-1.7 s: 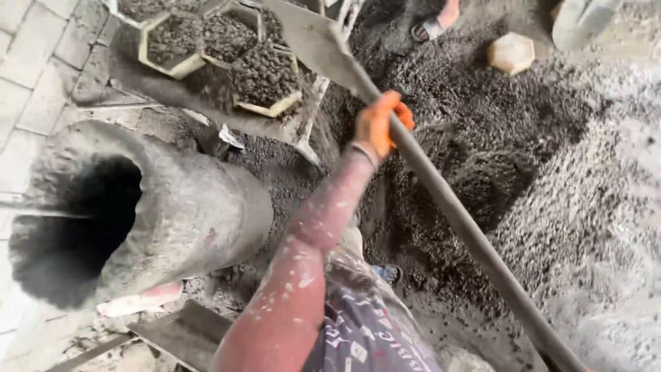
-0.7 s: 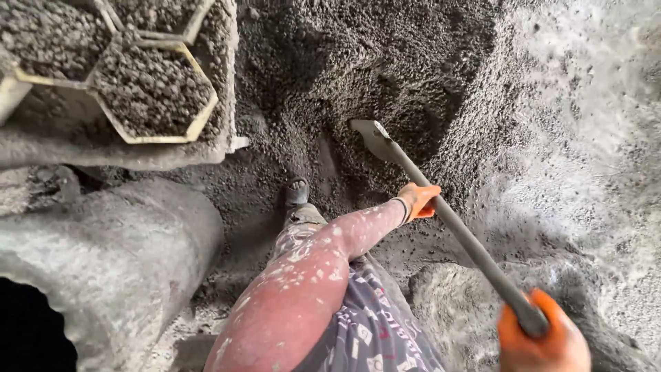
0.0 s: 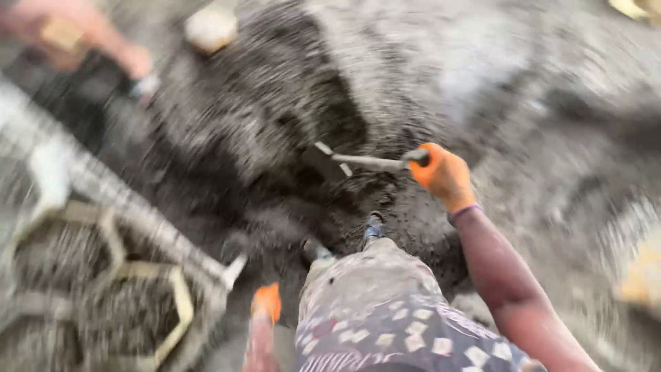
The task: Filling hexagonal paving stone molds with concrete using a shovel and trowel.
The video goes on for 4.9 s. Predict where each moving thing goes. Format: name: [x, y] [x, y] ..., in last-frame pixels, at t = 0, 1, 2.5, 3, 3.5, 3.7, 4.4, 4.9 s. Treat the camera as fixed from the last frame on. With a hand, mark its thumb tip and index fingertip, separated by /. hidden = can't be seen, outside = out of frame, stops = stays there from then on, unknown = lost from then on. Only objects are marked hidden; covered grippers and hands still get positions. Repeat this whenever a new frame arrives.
long-handled shovel: [367, 162] [419, 191] hidden [422, 216] [422, 216] [422, 216] hidden hidden
metal hand trowel: hidden hidden hidden hidden hidden [418, 155] [306, 162] [325, 171]
left hand: [277, 307]/[272, 301] [286, 319]/[284, 324] [397, 216]/[386, 219] [374, 233]/[366, 234] [331, 253]/[322, 252] [310, 274]/[304, 278] [241, 315]/[225, 337] [101, 281]/[75, 309]
right hand: [411, 160]/[419, 152] [441, 173]/[447, 168] [593, 102]/[596, 93] unknown

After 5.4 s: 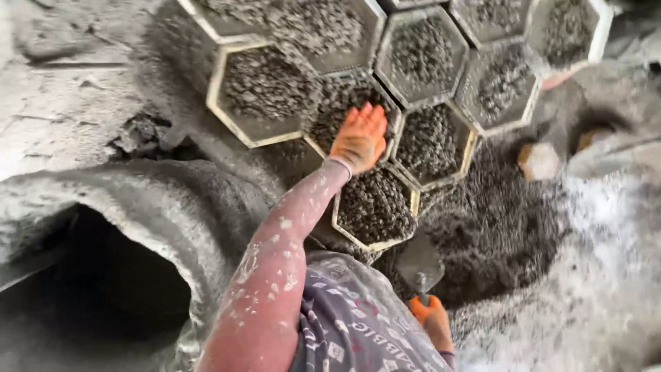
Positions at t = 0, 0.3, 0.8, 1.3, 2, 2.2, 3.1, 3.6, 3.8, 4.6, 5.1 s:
metal hand trowel: [420, 269] [444, 259] [424, 273] [431, 273] [455, 208] [422, 136] [418, 134] [371, 151] [394, 121] [392, 124] [354, 128]
left hand: [381, 139]/[383, 114] [341, 128]/[340, 99] [294, 89]/[279, 63] [263, 80]/[262, 74] [302, 104]/[297, 83] [352, 111]/[340, 80] [344, 162]/[330, 136] [356, 145]/[349, 118] [346, 125]/[345, 104] [296, 182]/[295, 172] [308, 186]/[304, 175]
right hand: [412, 302]/[416, 301] [430, 292]/[433, 295] [414, 302]/[417, 303] [421, 303]/[423, 304] [440, 245]/[442, 245] [417, 182]/[431, 177] [410, 181]/[411, 176] [362, 190]/[366, 189] [391, 175]/[407, 170] [383, 172]/[387, 174] [355, 170]/[362, 178]

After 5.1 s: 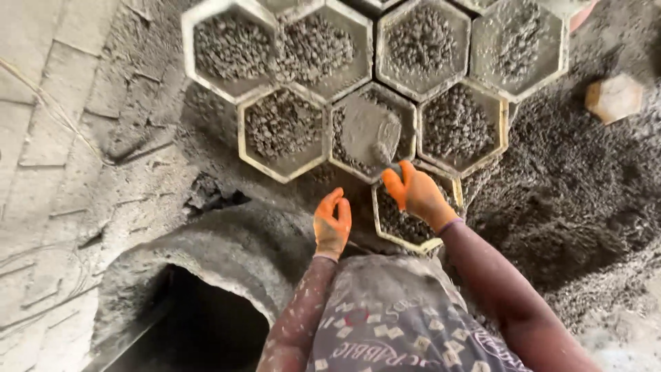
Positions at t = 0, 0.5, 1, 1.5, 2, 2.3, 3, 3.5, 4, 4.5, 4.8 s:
metal hand trowel: [372, 132] [385, 127] [368, 137] [367, 141] [368, 132] [391, 129] [512, 168] [503, 149] [567, 146] [546, 197] [550, 206]
left hand: [344, 199]/[338, 189] [349, 200]/[344, 189] [347, 201]/[342, 191] [342, 202]/[337, 192] [346, 201]/[341, 190] [348, 201]/[343, 189] [416, 185]/[409, 160] [476, 133]/[469, 100] [487, 114]/[476, 84] [499, 156]/[494, 120] [466, 136]/[462, 101]
right hand: [384, 172]/[395, 177] [392, 166]/[402, 169] [378, 180]/[389, 182] [381, 174]/[394, 174] [381, 174]/[390, 174] [395, 165]/[407, 171] [503, 199]/[503, 206] [490, 180]/[492, 193] [546, 187]/[551, 194] [536, 229]/[534, 236] [540, 241]/[533, 247]

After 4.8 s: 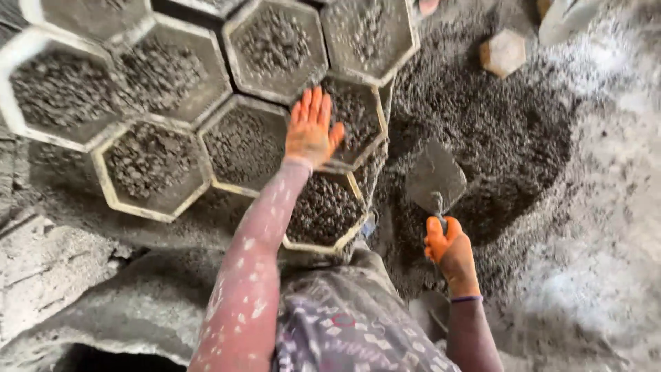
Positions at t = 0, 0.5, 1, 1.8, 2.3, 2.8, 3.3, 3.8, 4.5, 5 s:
metal hand trowel: [435, 183] [360, 113] [335, 130] [319, 23] [311, 48] [300, 55] [410, 135] outside [391, 25] [399, 42]
left hand: [345, 132]/[333, 99] [335, 204]/[327, 178] [278, 210]/[265, 191] [296, 52]/[261, 22] [288, 43]/[259, 20] [288, 51]/[266, 28] [401, 108]/[400, 80] [369, 48]/[340, 18] [374, 36]/[352, 10] [398, 36]/[391, 11]
right hand: [432, 219]/[431, 225] [366, 159]/[371, 161] [350, 157]/[363, 162] [339, 69]/[334, 63] [321, 78]/[334, 83] [308, 97]/[317, 95] [409, 167]/[397, 176] [422, 58]/[434, 56] [383, 73]/[392, 72] [393, 90]/[396, 94]

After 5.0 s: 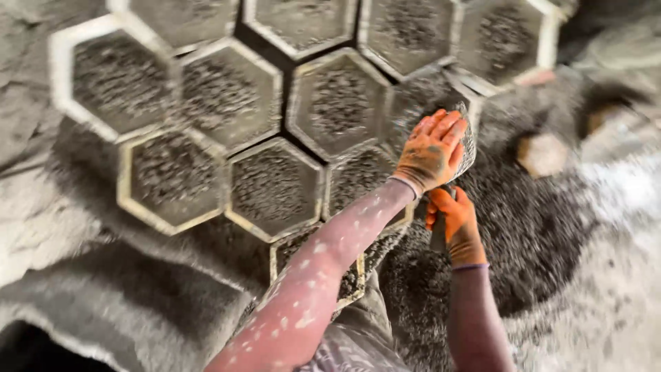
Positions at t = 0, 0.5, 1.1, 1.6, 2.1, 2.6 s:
metal hand trowel: [460, 150] [543, 314] [522, 181] [527, 100] [532, 167] [567, 102]
hexagonal mold with concrete: [427, 109] [427, 109] [427, 109] [427, 109] [448, 145] [452, 125]
left hand: [462, 148]/[464, 122] [449, 145]/[442, 111] [445, 187]/[443, 167] [415, 147]/[409, 135] [430, 103]/[428, 92] [410, 95]/[409, 86]
right hand: [437, 192]/[438, 195] [506, 324]/[513, 338] [487, 220]/[484, 226] [471, 145]/[478, 149] [473, 178]/[479, 185] [493, 148]/[502, 152]

